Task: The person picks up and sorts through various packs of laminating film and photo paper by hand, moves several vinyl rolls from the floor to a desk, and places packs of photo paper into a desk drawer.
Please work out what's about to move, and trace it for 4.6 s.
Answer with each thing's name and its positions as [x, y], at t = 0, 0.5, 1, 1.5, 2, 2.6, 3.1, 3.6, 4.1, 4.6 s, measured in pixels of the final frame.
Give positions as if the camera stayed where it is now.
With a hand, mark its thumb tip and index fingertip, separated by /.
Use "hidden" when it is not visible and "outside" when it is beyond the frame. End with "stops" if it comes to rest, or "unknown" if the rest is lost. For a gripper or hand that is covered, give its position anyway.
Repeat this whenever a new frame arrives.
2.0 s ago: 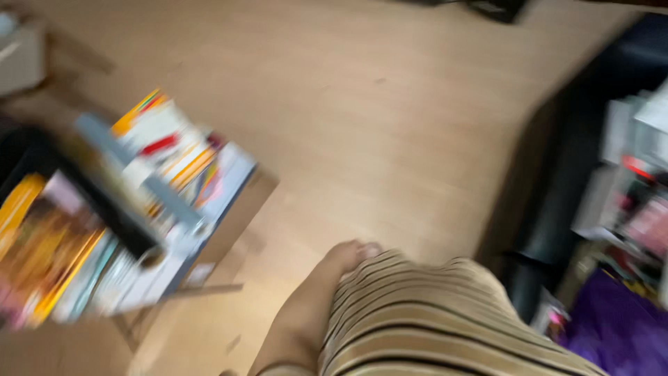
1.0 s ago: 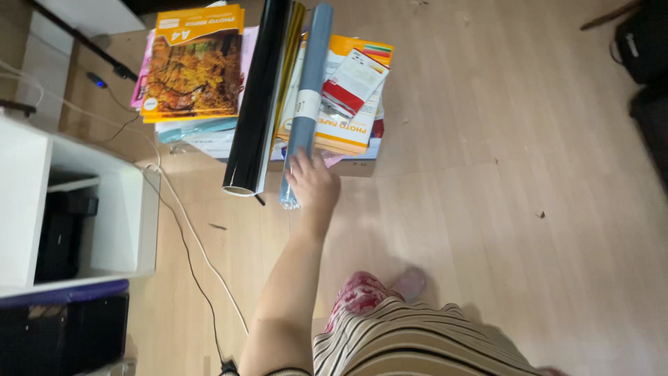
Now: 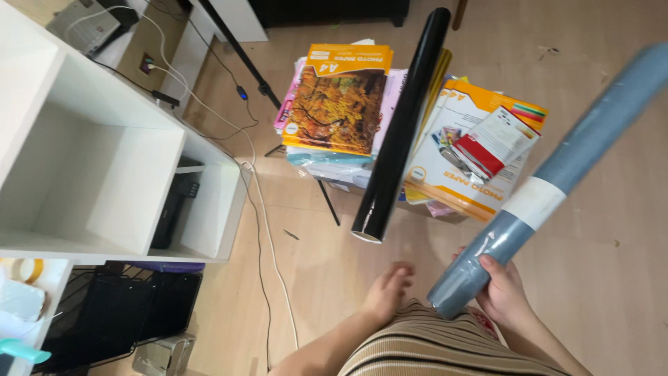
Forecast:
blue-grey vinyl roll with white label: [536, 202] [587, 152] [550, 131] [518, 133] [534, 143] [555, 144] [543, 124] [486, 134] [549, 101] [558, 115]
black vinyl roll: [403, 123] [403, 125] [413, 123] [417, 128] [414, 130] [415, 116] [456, 158] [466, 129] [501, 119] [497, 137]
left hand: [404, 277]/[413, 275] [368, 245]/[367, 241] [387, 230]/[387, 231] [399, 237]/[400, 237] [385, 259]/[380, 259] [405, 220]/[376, 204] [490, 257]/[453, 247] [530, 285]/[482, 263] [612, 285]/[547, 243] [590, 266]/[496, 208]
right hand: [483, 265]/[474, 254] [539, 222]/[534, 208] [559, 200]/[535, 197] [546, 182]/[505, 191] [554, 193]/[523, 202] [557, 201]/[530, 205] [554, 199]/[522, 197] [524, 199]/[493, 202] [620, 181]/[553, 178] [640, 221]/[552, 199]

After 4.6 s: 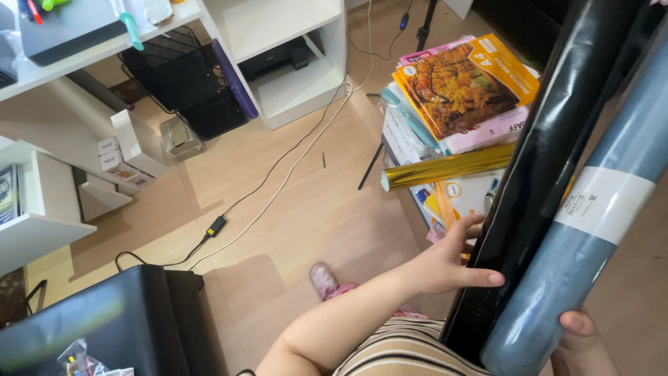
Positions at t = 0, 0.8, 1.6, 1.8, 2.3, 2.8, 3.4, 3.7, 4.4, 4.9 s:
blue-grey vinyl roll with white label: [603, 206] [280, 148] [165, 69] [170, 68] [137, 28] outside stops
black vinyl roll: [541, 172] [204, 124] [119, 83] [123, 75] [93, 22] [94, 3] outside stops
gold foil vinyl roll: [459, 166] [459, 166] [459, 166] [459, 166] [459, 166] [459, 166] [459, 166] [459, 166] [474, 162] [500, 136]
left hand: [495, 289]/[482, 222] [229, 208]/[231, 176] [164, 106]/[154, 114] [158, 86]/[149, 98] [114, 36]/[108, 43] [110, 19]/[92, 25] [116, 9]/outside [205, 74]/[210, 73] [300, 142]/[305, 143] [290, 149]/[297, 150]
right hand: [565, 319]/[526, 264] [271, 233]/[282, 196] [174, 111]/[184, 94] [190, 101]/[196, 73] [142, 50]/[157, 34] [123, 20]/[142, 4] [227, 67]/[239, 59] [306, 109]/[317, 102] [404, 179]/[415, 189] [378, 179]/[403, 178]

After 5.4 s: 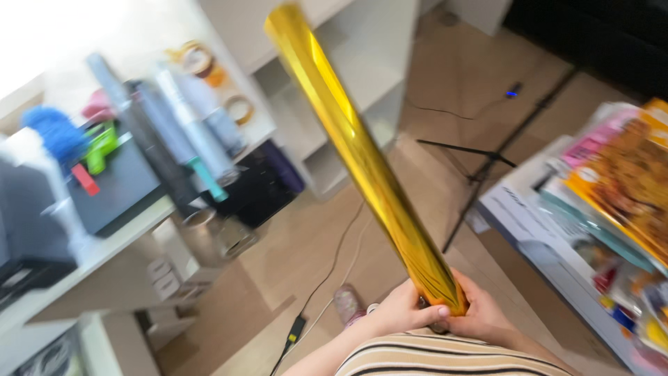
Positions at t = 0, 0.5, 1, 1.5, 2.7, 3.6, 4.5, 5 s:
gold foil vinyl roll: [360, 162] [135, 217] [80, 158] [112, 130] hidden hidden hidden hidden
left hand: [446, 313]/[447, 297] [253, 258]/[256, 252] [136, 203]/[109, 202] [155, 184]/[113, 183] [546, 353]/[557, 343] outside outside outside
right hand: [437, 325]/[435, 274] [349, 299]/[345, 276] [403, 313]/[405, 307] [416, 349]/[422, 338] outside outside outside outside

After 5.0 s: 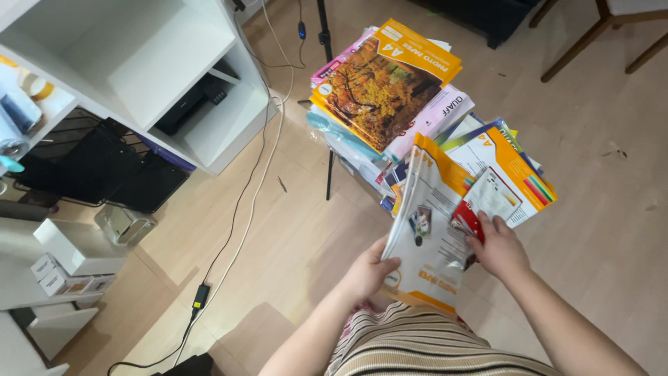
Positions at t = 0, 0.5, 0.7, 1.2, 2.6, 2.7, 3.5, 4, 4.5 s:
stack of orange A4 photo paper packs: [430, 225] [428, 225] [461, 244] [449, 356] [493, 247] [489, 254] [505, 243] [508, 279] [513, 314]
orange A4 photo paper pack: hidden hidden hidden hidden [519, 141] [514, 124] hidden hidden hidden
small red and white paper packet: [485, 204] [478, 188] [475, 189] [475, 189] [475, 189] [475, 189] [475, 189] [478, 198] [473, 204]
left hand: [402, 266]/[402, 241] [418, 292]/[406, 262] [453, 317]/[436, 289] outside/[429, 374] [458, 292]/[443, 284] [459, 296]/[446, 290] [465, 293]/[449, 289] [496, 310]/[473, 309] [503, 351]/[479, 350]
right hand: [469, 244]/[481, 218] [474, 220]/[468, 219] [493, 232]/[478, 222] [473, 304]/[458, 267] [547, 156]/[527, 149] [550, 140]/[528, 134] [511, 201]/[501, 195] [502, 217]/[480, 199] [509, 216]/[489, 190]

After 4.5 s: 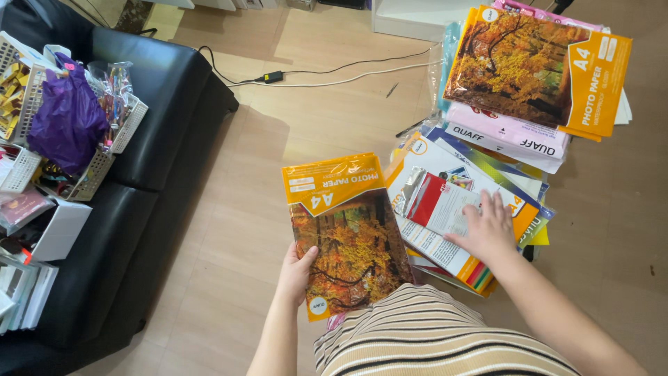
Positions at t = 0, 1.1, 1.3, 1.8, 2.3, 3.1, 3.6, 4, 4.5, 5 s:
stack of orange A4 photo paper packs: [347, 236] [355, 237] [356, 237] [361, 230] [388, 217] [364, 215] [394, 219] [410, 219] [465, 177] [455, 184]
orange A4 photo paper pack: [459, 214] [462, 211] [459, 211] [481, 223] [493, 196] [401, 192] hidden hidden hidden hidden
small red and white paper packet: [444, 206] [512, 75] stops
left hand: [318, 253]/[312, 239] [326, 254]/[322, 242] [326, 253]/[323, 242] [331, 249]/[326, 233] [345, 221]/[356, 220] [353, 216]/[353, 213] [366, 227]/[351, 215] [381, 235]/[373, 209] [401, 208]/[392, 185] [407, 211]/[397, 188]
right hand: [448, 244]/[468, 218] [476, 195]/[486, 173] [462, 216]/[481, 182] [489, 226]/[485, 208] [535, 210]/[524, 192] [440, 226]/[467, 205] [427, 251]/[437, 205] [440, 222]/[454, 201] [481, 204]/[499, 179] [474, 204]/[489, 178]

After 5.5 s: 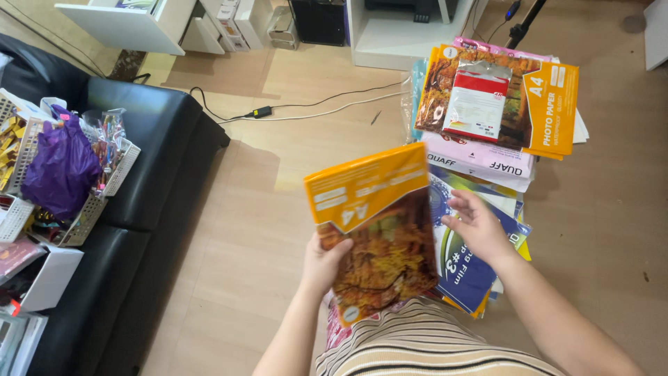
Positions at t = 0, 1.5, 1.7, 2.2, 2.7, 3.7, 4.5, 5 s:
stack of orange A4 photo paper packs: [376, 232] [212, 249] [192, 255] [228, 248] [282, 251] [261, 261] [196, 137] [191, 45]
blue cold laminating film pack: [470, 240] [391, 222] [363, 219] [389, 222] [407, 221] [393, 228] hidden hidden
left hand: [351, 249]/[343, 235] [190, 267]/[190, 255] [169, 274]/[174, 265] [204, 262]/[205, 250] [259, 264]/[258, 252] [241, 280]/[241, 272] [156, 151]/[164, 143] [162, 61]/[166, 57]
right hand: [444, 229]/[456, 201] [416, 248]/[437, 231] [388, 243]/[412, 230] [402, 263]/[413, 240] [417, 253]/[424, 246] [388, 255]/[389, 251] [249, 174]/[245, 180] [232, 67]/[231, 76]

